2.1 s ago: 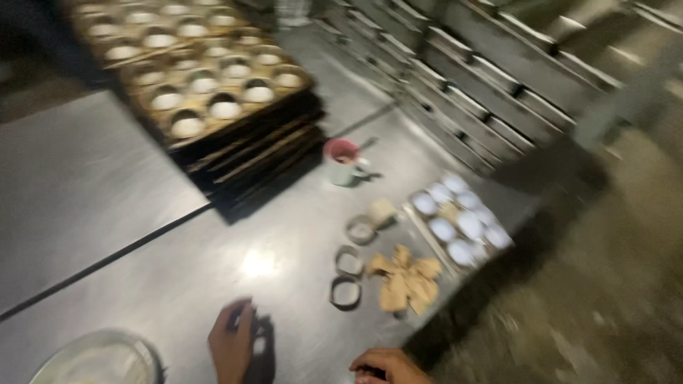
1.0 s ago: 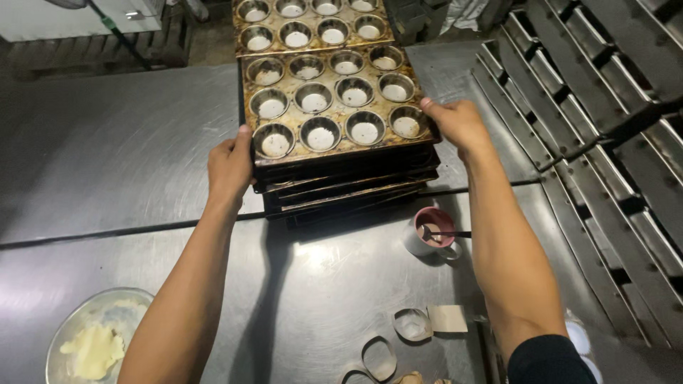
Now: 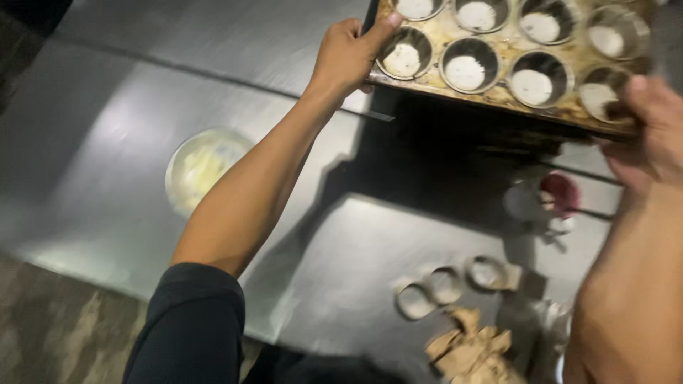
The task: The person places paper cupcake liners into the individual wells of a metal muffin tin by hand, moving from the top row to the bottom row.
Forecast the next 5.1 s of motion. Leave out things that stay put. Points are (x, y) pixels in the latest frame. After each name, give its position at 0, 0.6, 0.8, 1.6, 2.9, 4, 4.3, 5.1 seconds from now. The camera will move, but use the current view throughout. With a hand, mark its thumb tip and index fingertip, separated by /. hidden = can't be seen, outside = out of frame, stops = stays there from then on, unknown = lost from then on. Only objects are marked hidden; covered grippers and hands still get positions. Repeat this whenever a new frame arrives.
double metal muffin tin on baking sheet: (512, 43) (154, 60) (78, 107) (129, 169) (226, 211) (209, 216) stops
crumpled brown paper: (472, 350) (472, 350) (472, 350) (472, 350) (472, 350) (497, 353) (496, 353) outside
left hand: (393, 22)/(373, 52) (33, 159)/(29, 180) outside (37, 242)/(43, 230) (117, 251)/(124, 233) outside/(503, 379) outside outside
right hand: (631, 84)/(621, 80) (276, 186)/(277, 171) (193, 193)/(212, 169) (340, 142)/(343, 139) (374, 341)/(377, 336) outside/(508, 380) outside outside

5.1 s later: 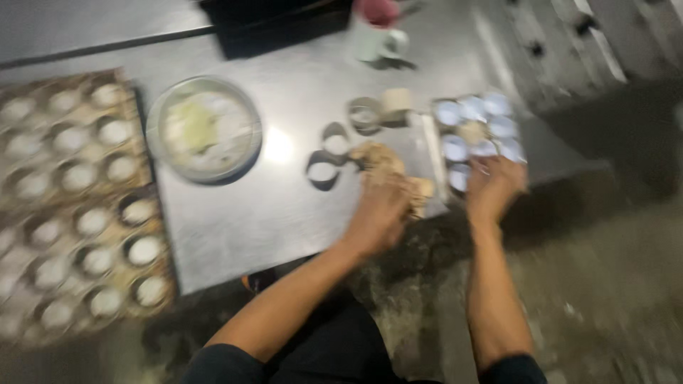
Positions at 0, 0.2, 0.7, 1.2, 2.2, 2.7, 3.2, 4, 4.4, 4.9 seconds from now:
crumpled brown paper: (391, 173) (377, 186) stops
stack of white cupcake liners: hidden hidden (145, 244) (124, 234) (142, 234) (68, 262) (44, 252) (169, 224) (179, 219) (60, 245)
white paper cupcake liner: hidden hidden hidden (174, 219) (87, 79) (97, 96) (106, 77) (106, 77) (106, 77) (70, 66)
left hand: (405, 217)/(413, 191) (374, 248)/(358, 196) (157, 230)/(165, 224) (123, 215)/(144, 216) (142, 231)/(160, 209) (67, 256)/(90, 235) (8, 229)/(63, 212) (166, 207)/(189, 202) (175, 198)/(198, 195) (39, 222)/(68, 213)
right hand: (474, 162)/(482, 157) (412, 200)/(412, 197) (153, 267)/(151, 256) (183, 217)/(185, 214) (99, 102)/(78, 94) (112, 117)/(87, 109) (96, 115)/(108, 117) (155, 240)/(148, 232) (175, 237)/(168, 227) (73, 103)/(39, 74)

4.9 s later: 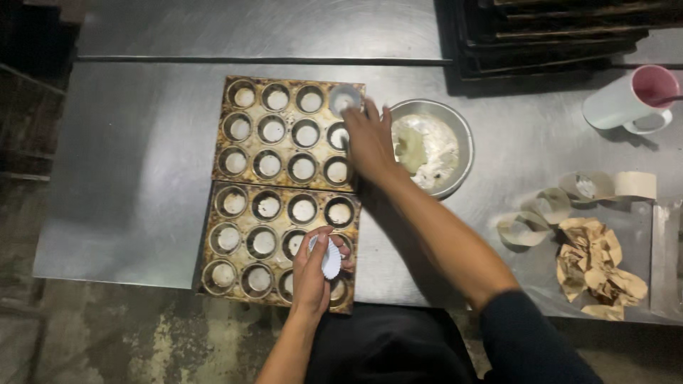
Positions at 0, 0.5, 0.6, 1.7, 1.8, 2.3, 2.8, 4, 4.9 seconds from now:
stack of white cupcake liners: (327, 256) (295, 258) (295, 254) (308, 244) (316, 241) (338, 255) (516, 356) (493, 349) hidden
white paper cupcake liner: (345, 100) (352, 106) (349, 104) (348, 99) (353, 100) (301, 116) stops
left hand: (321, 234)/(331, 229) (292, 240)/(302, 233) (293, 236)/(303, 228) (296, 226)/(314, 219) (296, 218)/(320, 213) (321, 234)/(347, 234) (508, 314)/(514, 327) outside/(511, 357) outside/(644, 382)
right hand: (353, 137)/(342, 111) (351, 127)/(346, 122) (351, 123)/(345, 121) (367, 124)/(357, 101) (370, 120)/(359, 102) (350, 291)/(354, 266) (518, 383)/(530, 373) outside outside

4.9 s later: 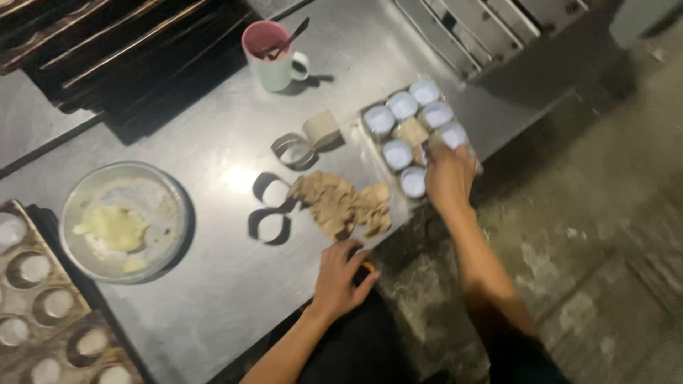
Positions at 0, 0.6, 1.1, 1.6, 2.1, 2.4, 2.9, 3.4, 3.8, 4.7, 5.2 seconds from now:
stack of white cupcake liners: hidden hidden hidden hidden (70, 317) (75, 306) (38, 322) (38, 346) (15, 372) (91, 317) (97, 318)
white paper cupcake liner: hidden hidden hidden hidden hidden hidden hidden hidden hidden (124, 203) outside
left hand: (375, 277)/(366, 253) (381, 263)/(375, 249) (376, 264)/(368, 246) (250, 272)/(252, 244) (61, 295)/(96, 283) (68, 290)/(94, 279) (29, 311)/(49, 292) outside/(37, 315) outside/(25, 334) (63, 295)/(94, 287) (67, 294)/(90, 280)
right hand: (426, 161)/(425, 154) (430, 132)/(432, 146) (427, 157)/(433, 161) (326, 238)/(330, 223) (52, 353)/(46, 345) (61, 341)/(56, 330) (32, 353)/(24, 345) outside outside (117, 218)/(120, 211) (12, 247)/outside

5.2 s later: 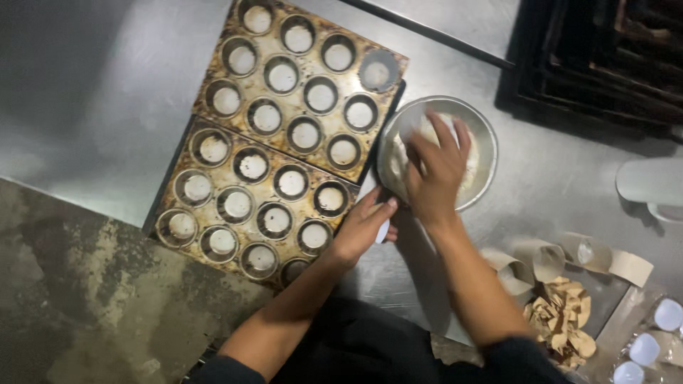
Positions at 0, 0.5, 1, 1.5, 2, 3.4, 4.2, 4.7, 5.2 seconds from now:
stack of white cupcake liners: (382, 229) (321, 245) (308, 228) (344, 230) (395, 225) (326, 238) (407, 220) (419, 194) (406, 203)
white paper cupcake liner: (412, 124) (326, 58) (355, 49) stops
white paper cupcake liner: hidden hidden hidden hidden (399, 239) (385, 107) (380, 100) stops
left hand: (392, 203)/(383, 188) (331, 229)/(338, 215) (296, 201)/(319, 201) (358, 227)/(363, 214) (408, 207)/(409, 212) (338, 227)/(350, 212) (417, 193)/(419, 202) (433, 190)/(427, 180) (414, 172)/(412, 178)
right hand: (413, 154)/(410, 142) (331, 76)/(330, 76) (356, 174)/(369, 180) (342, 263)/(341, 252) (399, 248)/(403, 241) (389, 128)/(381, 126) (403, 242)/(407, 237) (414, 224)/(420, 218) (490, 176)/(492, 174)

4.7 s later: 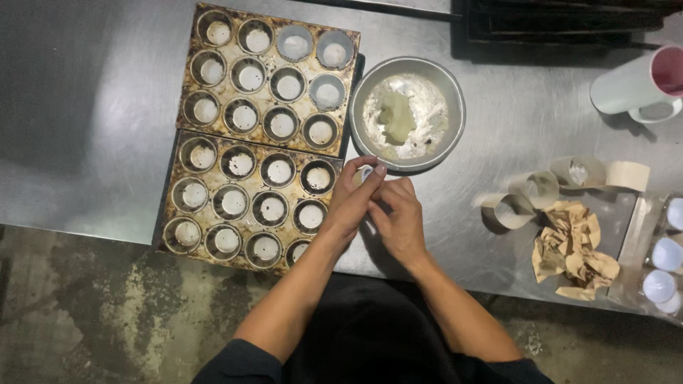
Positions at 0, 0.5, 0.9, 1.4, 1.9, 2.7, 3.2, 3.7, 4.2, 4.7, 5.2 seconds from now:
stack of white cupcake liners: (367, 176) (362, 188) (376, 189) (283, 235) (257, 227) (308, 177) (333, 184) (357, 184) (257, 256) (238, 250) (245, 209)
white paper cupcake liner: hidden (424, 137) (406, 109) (262, 93) (271, 103) (261, 84) stops
white paper cupcake liner: hidden hidden hidden hidden hidden hidden (371, 148) (373, 114) (228, 68) (239, 78) (206, 50)
left hand: (379, 170)/(376, 162) (361, 156)/(365, 164) (380, 160)/(373, 150) (282, 220)/(296, 206) (257, 203)/(275, 194) (314, 163)/(323, 161) (329, 153)/(341, 165) (365, 167)/(364, 151) (262, 250)/(275, 233) (238, 244)/(253, 229) (234, 184)/(255, 181)
right hand: (366, 205)/(370, 198) (432, 145)/(435, 144) (407, 122)/(408, 115) (273, 107)/(270, 107) (284, 120)/(282, 117) (308, 211)/(305, 198) (391, 157)/(388, 153) (384, 127)/(384, 120) (249, 81)/(239, 77) (262, 93)/(254, 90) (259, 125)/(257, 112)

